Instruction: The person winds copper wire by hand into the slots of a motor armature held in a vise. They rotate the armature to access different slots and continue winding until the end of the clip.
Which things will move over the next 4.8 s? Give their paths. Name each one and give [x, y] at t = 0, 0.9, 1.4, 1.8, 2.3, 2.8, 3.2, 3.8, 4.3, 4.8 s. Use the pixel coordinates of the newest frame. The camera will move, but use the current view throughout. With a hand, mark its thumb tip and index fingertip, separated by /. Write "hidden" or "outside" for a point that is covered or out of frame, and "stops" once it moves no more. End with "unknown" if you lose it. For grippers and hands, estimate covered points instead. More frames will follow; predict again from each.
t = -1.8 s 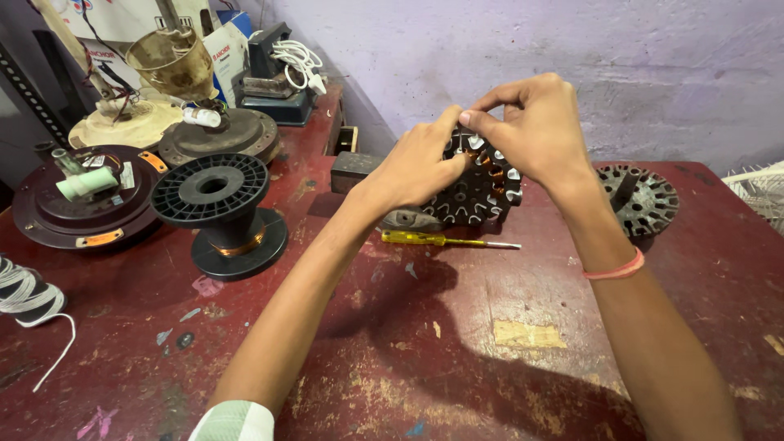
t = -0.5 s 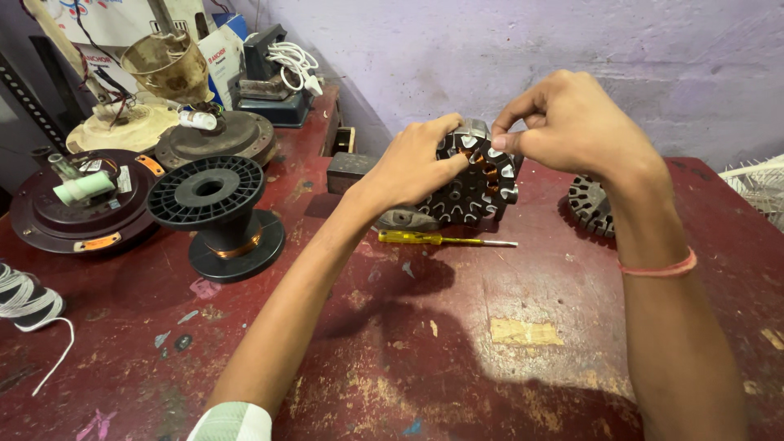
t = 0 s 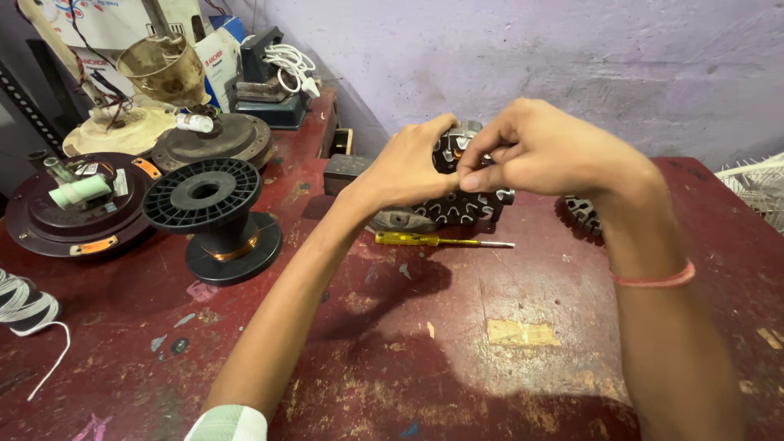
thin copper wire strand: [459, 178] [455, 133] [453, 124] [450, 118] [475, 129] [483, 133] [487, 139] [487, 134] [484, 136] [486, 146]
left hand: [471, 173]/[449, 135] [453, 156]/[447, 132] [452, 156]/[454, 106] [456, 157]/[450, 110] [461, 158]/[458, 134] stops
right hand: [465, 186]/[467, 179] [463, 127]/[468, 120] [459, 118]/[462, 116] [460, 113]/[465, 104] [482, 128]/[492, 120] [489, 133]/[492, 123] [500, 139]/[500, 125] [496, 133]/[501, 126] [491, 133]/[497, 125] [502, 147]/[498, 137]

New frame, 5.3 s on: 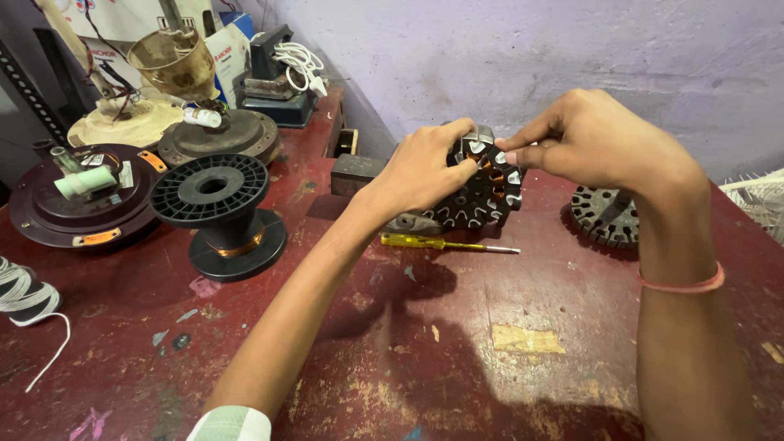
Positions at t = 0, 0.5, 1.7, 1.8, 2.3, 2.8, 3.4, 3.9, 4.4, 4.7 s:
thin copper wire strand: [499, 152] [498, 151] [514, 180] [518, 181] [512, 194] [488, 218] [475, 197] [485, 193] [496, 147] [486, 99]
left hand: [472, 159]/[466, 142] [470, 160]/[460, 139] [460, 171]/[462, 136] [460, 172]/[462, 137] [463, 170]/[466, 134] [501, 164]/[465, 125] [473, 141]/[467, 128] [464, 151]/[468, 135] stops
right hand: [517, 158]/[508, 142] [518, 154]/[505, 143] [545, 183]/[531, 172] [550, 183]/[533, 175] [549, 186]/[527, 178] [503, 220]/[495, 213] [501, 226]/[488, 202] [515, 213]/[494, 189] [534, 142]/[502, 133] [529, 119]/[487, 77]

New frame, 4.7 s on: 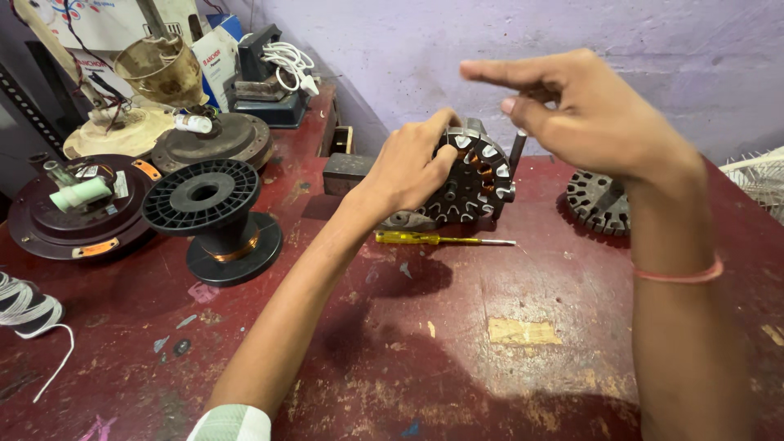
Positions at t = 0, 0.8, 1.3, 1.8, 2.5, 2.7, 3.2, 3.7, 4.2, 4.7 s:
thin copper wire strand: [468, 92] [466, 95] [511, 119] [536, 147] [513, 87] [491, 107] [484, 126] [481, 137] stops
left hand: [448, 144]/[454, 128] [444, 146]/[462, 96] [451, 143]/[449, 128] [447, 149]/[449, 100] [447, 148]/[463, 98] [449, 149]/[461, 124] [450, 143]/[457, 133] [450, 143]/[454, 131] [451, 140]/[457, 126] [450, 146]/[456, 134]
right hand: [513, 111]/[468, 69] [493, 126]/[465, 85] [524, 111]/[522, 107] [557, 147]/[552, 132] [589, 24]/[579, 26] [499, 69]/[499, 82] [499, 126]/[495, 114] [495, 132]/[489, 122] [501, 134]/[493, 125] [497, 137]/[493, 130]

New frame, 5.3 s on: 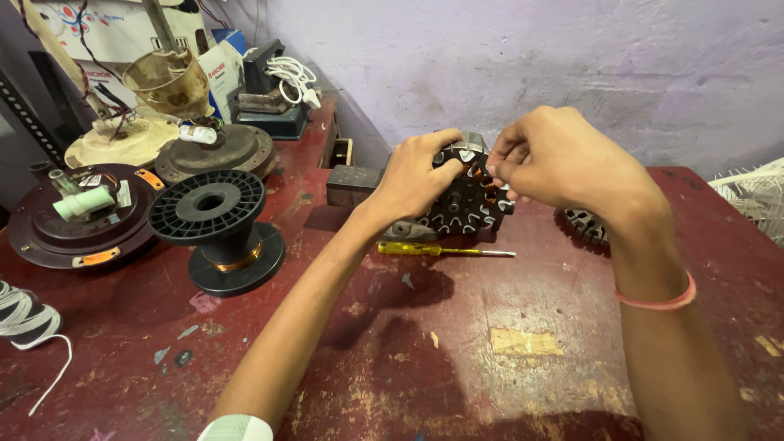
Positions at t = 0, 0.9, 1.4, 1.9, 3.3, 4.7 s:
thin copper wire strand: [486, 169] [480, 190] [460, 205] [464, 164] [468, 141] [457, 187]
left hand: [457, 160]/[460, 146] [456, 164]/[450, 148] [478, 179]/[458, 141] [470, 157]/[453, 143] [462, 153]/[467, 142] [456, 191]/[452, 162]
right hand: [504, 167]/[499, 169] [493, 195]/[492, 201] [467, 213]/[461, 208] [475, 159]/[468, 147] [473, 142]/[468, 138] [469, 190]/[471, 194]

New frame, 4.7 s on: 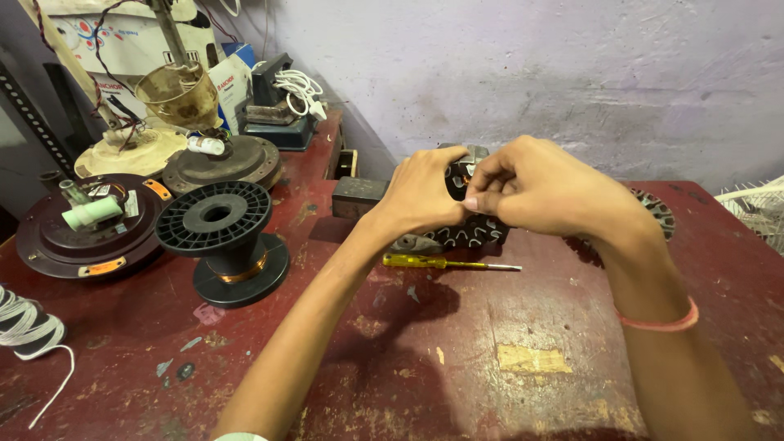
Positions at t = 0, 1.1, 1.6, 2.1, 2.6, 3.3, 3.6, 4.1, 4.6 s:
thin copper wire strand: [466, 200] [471, 146] [476, 157] [490, 161] [488, 162] [493, 166] stops
left hand: [464, 203]/[460, 174] [462, 179]/[458, 169] [465, 178]/[462, 164] [465, 178]/[455, 160] [453, 167]/[456, 157] [449, 148]/[458, 157] [454, 141]/[465, 157] [464, 163]/[474, 152] [467, 173]/[467, 184]
right hand: [477, 203]/[480, 206] [476, 133]/[479, 126] [480, 156]/[476, 171] [504, 167]/[491, 162] [502, 167]/[491, 158] [507, 170]/[497, 163] [508, 167]/[510, 159] stops

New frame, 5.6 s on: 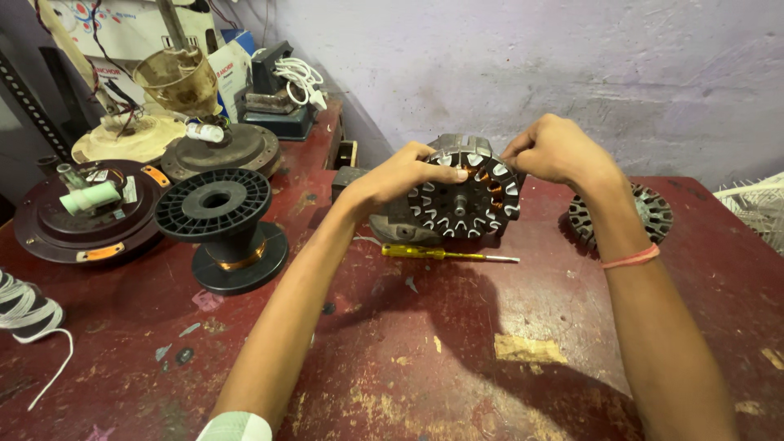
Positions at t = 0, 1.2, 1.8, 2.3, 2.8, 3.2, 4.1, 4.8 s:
thin copper wire strand: [500, 160] [498, 158] [519, 173] [535, 127] [518, 102] [500, 138] [490, 153] [487, 172]
left hand: [462, 177]/[449, 187] [466, 170]/[468, 156] [463, 171]/[464, 136] [462, 170]/[464, 174] [464, 171]/[468, 168] [466, 170]/[472, 166] [465, 169]/[471, 163] [485, 180]/[473, 164]
right hand: [519, 162]/[506, 156] [510, 161]/[507, 154] [528, 174]/[532, 167] [546, 126]/[555, 118] [533, 82]/[532, 82] [504, 115]/[500, 129] [495, 142]/[490, 150] [490, 164]/[492, 177]

